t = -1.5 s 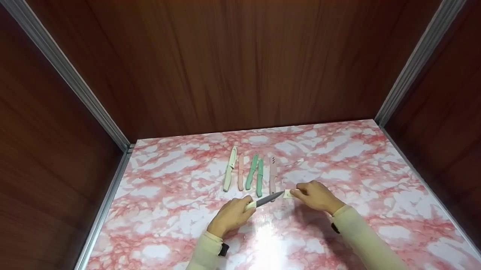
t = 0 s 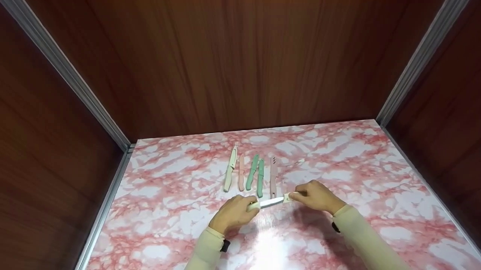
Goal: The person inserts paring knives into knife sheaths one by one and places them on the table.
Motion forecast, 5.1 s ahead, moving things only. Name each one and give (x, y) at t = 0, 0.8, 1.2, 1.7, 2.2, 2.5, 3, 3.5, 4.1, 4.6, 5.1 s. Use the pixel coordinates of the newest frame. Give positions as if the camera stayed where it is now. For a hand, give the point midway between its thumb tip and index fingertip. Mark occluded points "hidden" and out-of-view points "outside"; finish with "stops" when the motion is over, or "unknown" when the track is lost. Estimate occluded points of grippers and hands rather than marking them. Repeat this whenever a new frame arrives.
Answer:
cream knife sheath: (289, 197) (289, 199) (288, 200) (287, 201) (285, 202) (285, 202) (284, 203) (283, 204) stops
left hand: (259, 208) (262, 208) (264, 209) (267, 209) (267, 209) (268, 208) (270, 208) stops
right hand: (298, 196) (296, 199) (296, 199) (295, 200) (292, 201) (292, 201) (291, 202) (291, 202) stops

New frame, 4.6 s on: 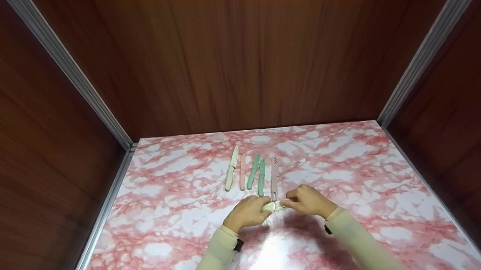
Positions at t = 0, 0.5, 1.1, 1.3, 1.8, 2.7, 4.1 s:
cream-handled paring knife: (269, 206) (270, 206) (267, 199) (268, 199) (272, 200) (298, 192) (291, 187)
cream knife sheath: (283, 205) (282, 205) (285, 187) (285, 186) (286, 180) (299, 166) (289, 168)
left hand: (272, 209) (272, 209) (271, 200) (274, 198) (277, 202) (230, 213) (224, 215)
right hand: (290, 203) (288, 203) (290, 179) (286, 183) (284, 182) (302, 170) (294, 167)

